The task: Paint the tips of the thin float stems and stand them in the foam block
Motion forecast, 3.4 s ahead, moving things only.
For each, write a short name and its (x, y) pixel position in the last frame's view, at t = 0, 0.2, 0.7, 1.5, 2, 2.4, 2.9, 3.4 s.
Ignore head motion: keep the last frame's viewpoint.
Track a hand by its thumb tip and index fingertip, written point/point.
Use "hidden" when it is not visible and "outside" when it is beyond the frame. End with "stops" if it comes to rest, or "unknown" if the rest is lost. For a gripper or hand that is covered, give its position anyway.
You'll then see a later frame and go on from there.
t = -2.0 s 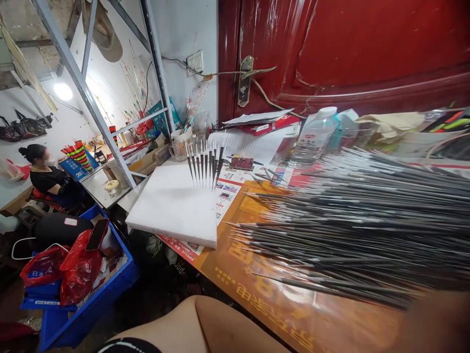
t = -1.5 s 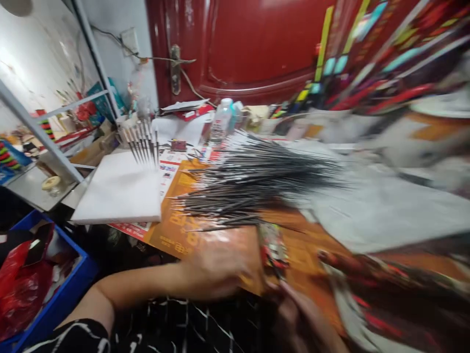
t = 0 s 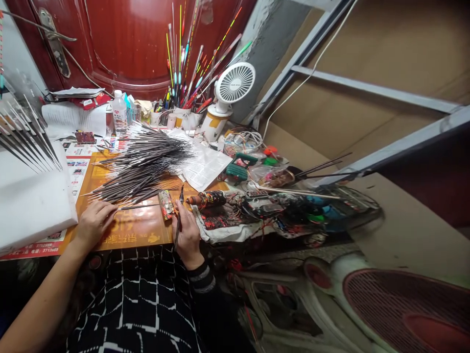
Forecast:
thin dark paintbrush: (178, 222) (179, 219) (143, 253) (136, 257) (138, 259) (174, 254) (172, 251) (172, 251)
left hand: (115, 211)/(117, 209) (116, 212)/(119, 209) (121, 216)/(123, 215) (121, 217)/(123, 218) (120, 217)/(123, 217) (119, 216)/(122, 214) stops
right hand: (175, 219)/(178, 201) (176, 218)/(179, 201) (141, 248)/(135, 239) (134, 250)/(126, 240) (135, 251)/(126, 241) (168, 242)/(164, 235) (166, 239)/(163, 231) (166, 237)/(163, 228)

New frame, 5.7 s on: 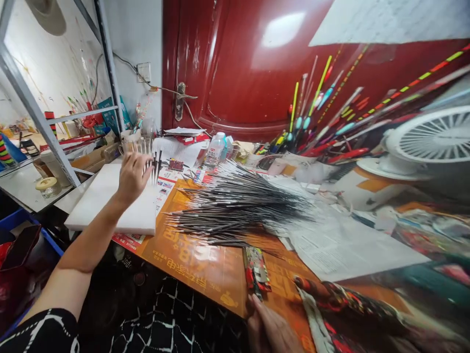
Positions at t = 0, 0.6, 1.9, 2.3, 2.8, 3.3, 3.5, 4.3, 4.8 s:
thin dark paintbrush: hidden (280, 346) (276, 296) (276, 290) (275, 296) (274, 336) (262, 331) (257, 324) (258, 328)
thin black float stem with white tip: hidden hidden (230, 237) (234, 238) (223, 247) stops
left hand: (155, 168)/(155, 164) (194, 237)/(191, 239) (213, 244)/(216, 243) (209, 242)/(214, 238) (201, 239)/(205, 237) (198, 241)/(199, 239) stops

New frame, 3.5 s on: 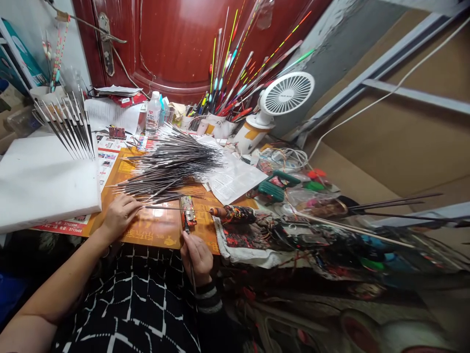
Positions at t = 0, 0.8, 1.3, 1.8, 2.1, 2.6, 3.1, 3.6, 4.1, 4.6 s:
thin dark paintbrush: (191, 256) (188, 253) (189, 256) (188, 254) (188, 254) (188, 252) (165, 256) (151, 253) stops
right hand: (184, 242)/(185, 234) (183, 239)/(184, 230) (183, 242)/(184, 232) (183, 241)/(182, 231) (183, 240)/(182, 230) (184, 240)/(185, 229) (161, 244)/(159, 236) (149, 245)/(145, 235) stops

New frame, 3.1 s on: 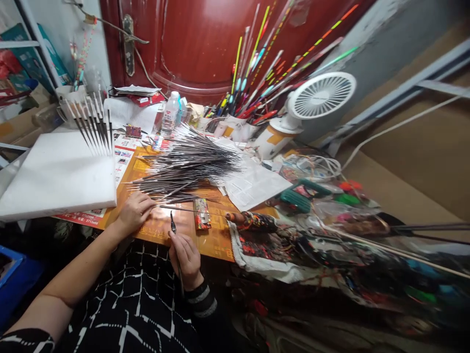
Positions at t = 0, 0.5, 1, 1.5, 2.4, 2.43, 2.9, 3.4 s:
thin dark paintbrush: (177, 255) (163, 251) stops
thin black float stem with white tip: (175, 209) (174, 211) (174, 211) (174, 211) (174, 211) (174, 211) (174, 210) (130, 173)
left hand: (155, 206)/(157, 206) (155, 208)/(157, 209) (155, 207)/(156, 209) (155, 208)/(157, 208) (155, 207)/(157, 208) (155, 207)/(157, 208) (155, 207)/(157, 207) (112, 169)/(119, 170)
right hand: (173, 243)/(173, 234) (161, 243)/(158, 232) (161, 243)/(158, 231) (161, 244)/(158, 231) (161, 243)/(158, 231) (161, 243)/(158, 231) (161, 243)/(158, 232) (162, 250)/(157, 242)

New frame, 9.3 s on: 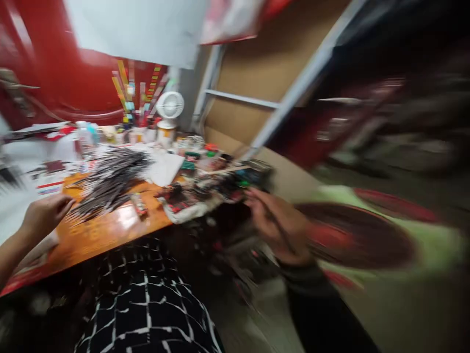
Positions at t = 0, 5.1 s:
thin dark paintbrush: (271, 218) (272, 194)
right hand: (251, 198)/(247, 183) (255, 187)/(252, 189)

